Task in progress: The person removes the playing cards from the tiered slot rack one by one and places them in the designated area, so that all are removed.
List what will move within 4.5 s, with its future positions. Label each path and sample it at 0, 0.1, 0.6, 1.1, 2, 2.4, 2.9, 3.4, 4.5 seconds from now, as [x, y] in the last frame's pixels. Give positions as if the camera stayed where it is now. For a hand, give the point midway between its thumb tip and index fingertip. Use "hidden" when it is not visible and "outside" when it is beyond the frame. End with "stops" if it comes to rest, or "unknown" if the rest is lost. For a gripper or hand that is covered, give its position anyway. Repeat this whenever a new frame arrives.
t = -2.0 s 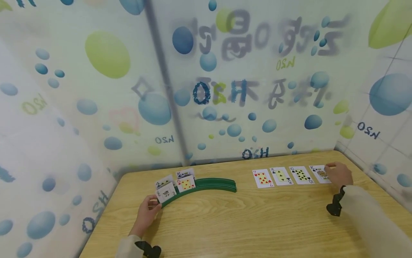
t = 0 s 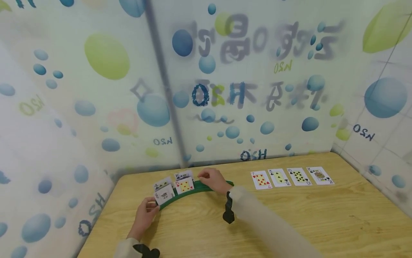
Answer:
five of diamonds playing card: [185, 186] [185, 186] [184, 186] [185, 186] [197, 180] [211, 177] [234, 175] [256, 182] [271, 205]
right hand: [195, 178] [194, 178] [188, 184] [188, 184] [201, 177] [214, 176] [238, 174] [260, 181] [275, 201]

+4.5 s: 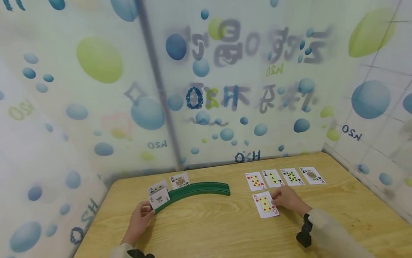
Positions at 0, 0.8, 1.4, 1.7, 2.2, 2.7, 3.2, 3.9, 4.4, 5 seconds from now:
right hand: [269, 201] [270, 201] [250, 192] [233, 188] [212, 184] [197, 180] [191, 179] [186, 185] stops

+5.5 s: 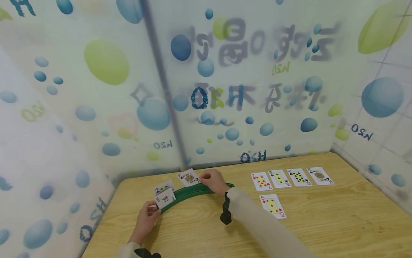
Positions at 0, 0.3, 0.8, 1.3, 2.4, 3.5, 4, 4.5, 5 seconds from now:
king of spades playing card: [189, 178] [195, 173] [209, 168] [225, 163] [258, 166] [288, 185] [293, 198] [294, 203] [294, 203]
right hand: [196, 180] [202, 176] [215, 172] [231, 168] [265, 172] [296, 191] [303, 202] [303, 207] [304, 209]

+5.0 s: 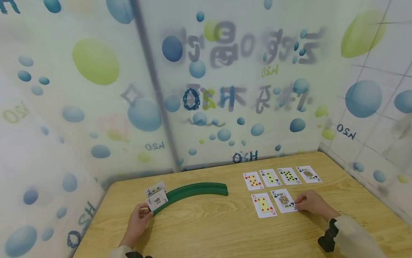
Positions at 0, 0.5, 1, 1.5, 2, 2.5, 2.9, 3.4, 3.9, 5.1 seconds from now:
right hand: [293, 206] [292, 204] [277, 195] [248, 189] [222, 187] [203, 187] [189, 189] [176, 196] [169, 200] [162, 197]

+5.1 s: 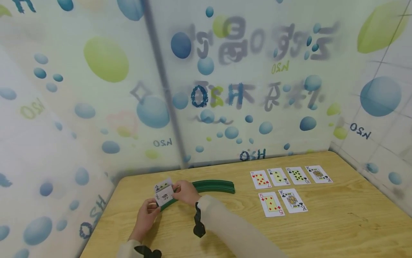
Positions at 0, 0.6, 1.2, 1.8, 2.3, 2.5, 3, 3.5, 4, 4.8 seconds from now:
joker playing card: [164, 196] [165, 198] [174, 192] [195, 181] [227, 168] [239, 167] [266, 165] [289, 173] [308, 186] [314, 198]
right hand: [169, 193] [169, 193] [176, 188] [198, 175] [231, 165] [242, 163] [270, 162] [292, 170] [311, 180] [316, 193]

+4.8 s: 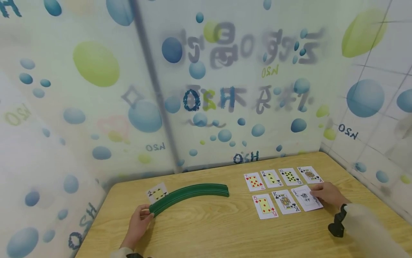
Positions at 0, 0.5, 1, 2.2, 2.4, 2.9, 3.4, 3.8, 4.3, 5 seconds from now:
right hand: [309, 193] [308, 194] [309, 193] [248, 175] [235, 175] [211, 178] [190, 184] [174, 188] [167, 189] [163, 192]

